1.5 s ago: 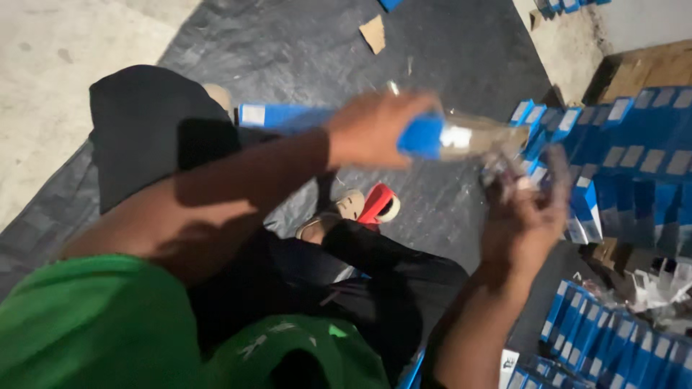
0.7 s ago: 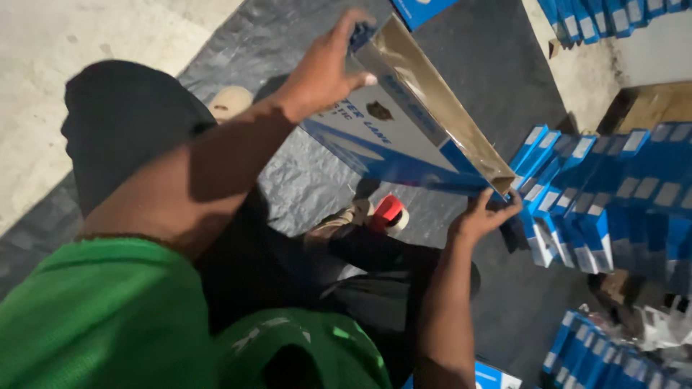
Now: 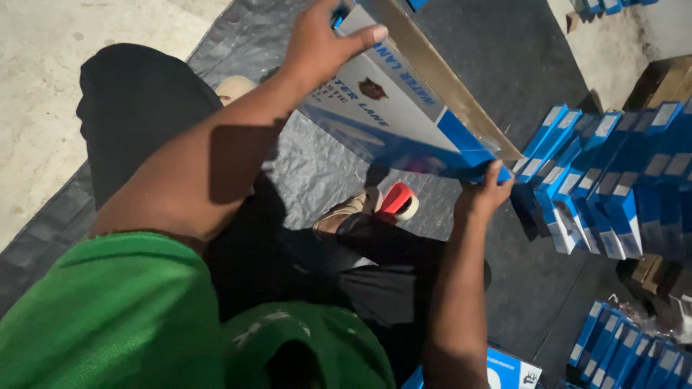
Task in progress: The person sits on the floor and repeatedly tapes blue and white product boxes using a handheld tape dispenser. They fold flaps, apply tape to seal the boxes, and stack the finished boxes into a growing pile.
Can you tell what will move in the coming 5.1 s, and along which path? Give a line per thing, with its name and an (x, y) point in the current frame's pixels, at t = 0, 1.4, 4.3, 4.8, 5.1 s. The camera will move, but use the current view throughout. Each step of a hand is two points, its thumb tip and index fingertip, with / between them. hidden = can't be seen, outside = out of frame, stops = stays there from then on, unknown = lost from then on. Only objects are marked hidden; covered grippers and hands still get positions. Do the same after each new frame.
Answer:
left hand: (375, 39)/(349, 21) (383, 127)/(418, 88) unknown
right hand: (493, 165)/(495, 161) (418, 141)/(455, 109) (379, 222)/(371, 230) (364, 235)/(357, 240) (361, 231)/(357, 237)

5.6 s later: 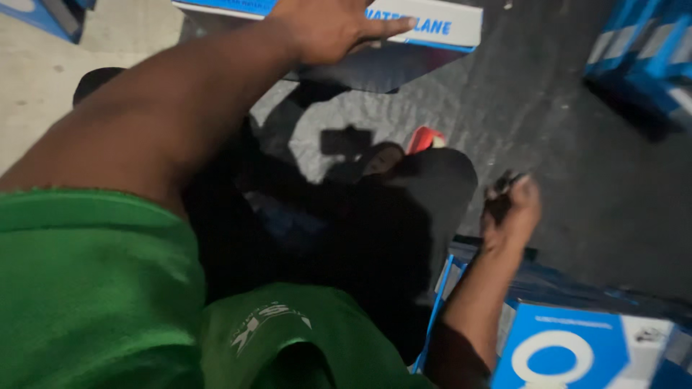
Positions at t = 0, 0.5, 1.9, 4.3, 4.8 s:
blue and white toilet seat box: (373, 43) (329, 27) (341, 31) (342, 65) (340, 70)
left hand: (379, 39)/(410, 22) (377, 31)/(420, 30) (386, 53)/(420, 32) (252, 50)/(233, 46) unknown
right hand: (519, 177)/(514, 183) (453, 46)/(445, 59) (438, 53)/(502, 11) (421, 191)/(420, 194) (431, 186)/(426, 184)

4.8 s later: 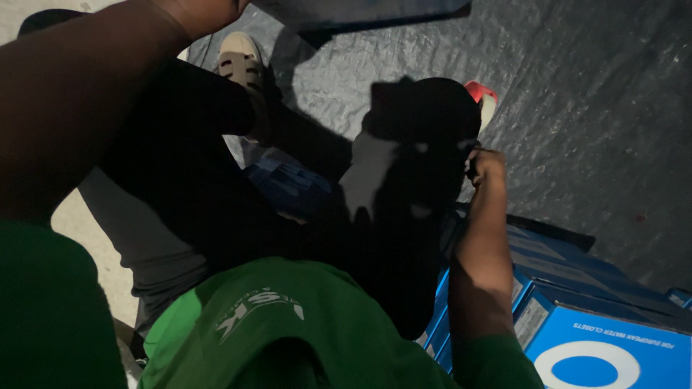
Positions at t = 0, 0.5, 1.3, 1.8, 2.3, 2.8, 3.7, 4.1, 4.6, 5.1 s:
blue and white toilet seat box: (362, 7) (360, 13) (353, 20) outside outside outside outside outside outside outside
right hand: (472, 154)/(467, 151) (465, 157)/(461, 160) (444, 167)/(442, 171) (440, 161)/(440, 167) (540, 152)/(533, 157) outside outside outside outside outside

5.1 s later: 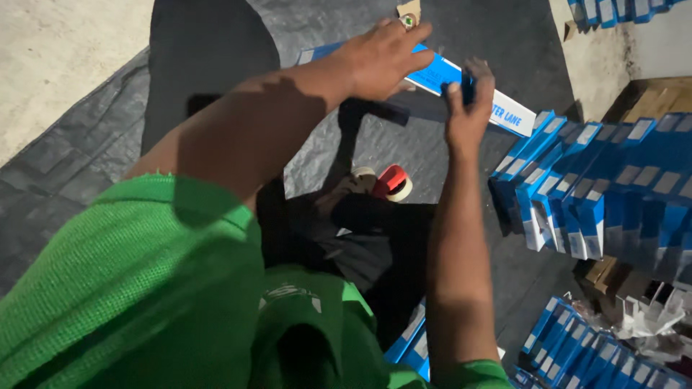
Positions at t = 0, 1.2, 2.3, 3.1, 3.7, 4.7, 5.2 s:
blue and white toilet seat box: (427, 78) outside outside outside outside hidden hidden
left hand: (409, 90)/(428, 56) (501, 291)/(510, 255) (432, 333)/(434, 309) (435, 329)/(431, 306) (459, 323)/(460, 305) (389, 13)/(374, 6) (405, 27)/(390, 8)
right hand: (455, 84)/(471, 69) outside outside outside outside unknown

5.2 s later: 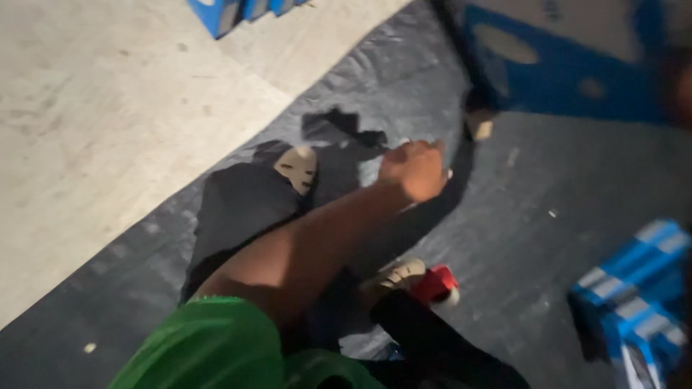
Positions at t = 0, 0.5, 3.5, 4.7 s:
blue and white toilet seat box: (568, 59) (485, 266) (451, 273) (438, 288)
left hand: (452, 176)/(438, 152) (440, 280)/(464, 236) (445, 185)/(433, 155) (416, 243)/(449, 227)
right hand: (639, 63)/(668, 64) (547, 259)/(543, 264) (537, 303)/(582, 321) (460, 291)/(499, 271)

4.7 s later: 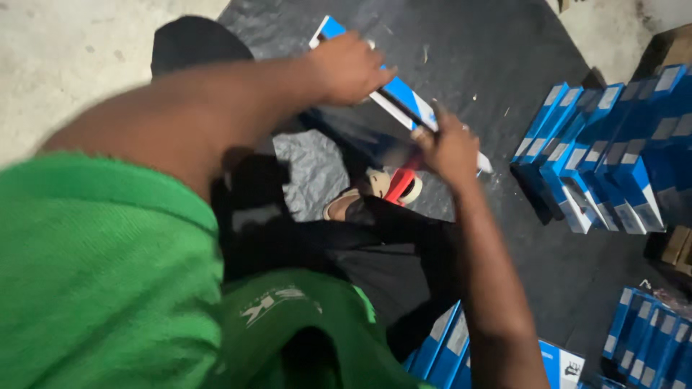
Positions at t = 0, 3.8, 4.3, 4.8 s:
blue and white toilet seat box: (389, 110) hidden hidden (423, 125)
right hand: (413, 134)/(437, 104) (375, 223)/(368, 234) (373, 217)/(358, 218) (406, 233)/(399, 232)

